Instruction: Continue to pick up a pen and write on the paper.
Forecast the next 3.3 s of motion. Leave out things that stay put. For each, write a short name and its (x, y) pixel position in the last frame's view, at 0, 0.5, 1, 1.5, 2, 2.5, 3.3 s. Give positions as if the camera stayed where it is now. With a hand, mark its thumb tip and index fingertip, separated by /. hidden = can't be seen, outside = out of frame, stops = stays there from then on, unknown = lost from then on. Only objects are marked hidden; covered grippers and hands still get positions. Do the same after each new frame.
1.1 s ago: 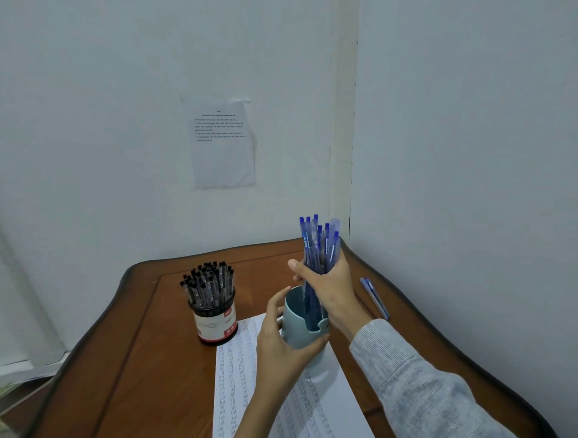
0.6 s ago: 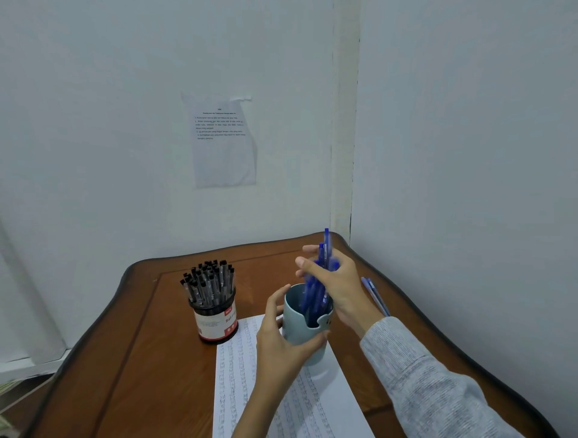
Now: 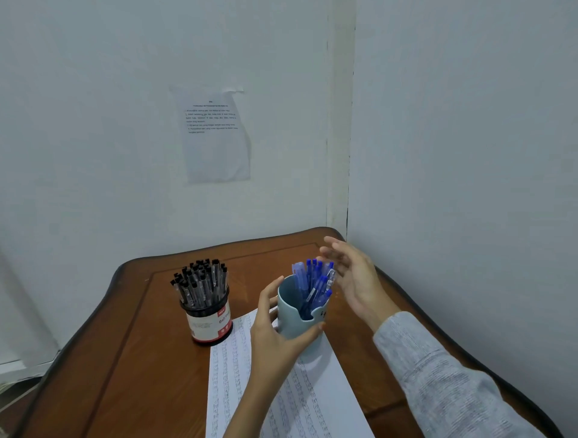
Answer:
light blue pen holder: (300, 317) (299, 304) (298, 307) (293, 315) (296, 325) (295, 323) (281, 318)
large bunch of blue pens: (312, 291) (307, 277) (306, 280) (301, 285) (301, 299) (302, 294) (286, 290)
small bunch of blue pens: (366, 295) (361, 295) (353, 290) (342, 242) (307, 250) (311, 285) hidden
left hand: (325, 327)/(288, 281) (319, 309)/(286, 270) (318, 312)/(285, 273) (316, 318)/(277, 278) (326, 330)/(284, 285) (327, 327)/(283, 284) (305, 320)/(267, 283)
right hand: (332, 247)/(323, 241) (349, 290)/(363, 276) (349, 294)/(351, 288) (333, 225)/(327, 226) (289, 237)/(324, 203) (306, 246)/(299, 219) (318, 282)/(309, 275)

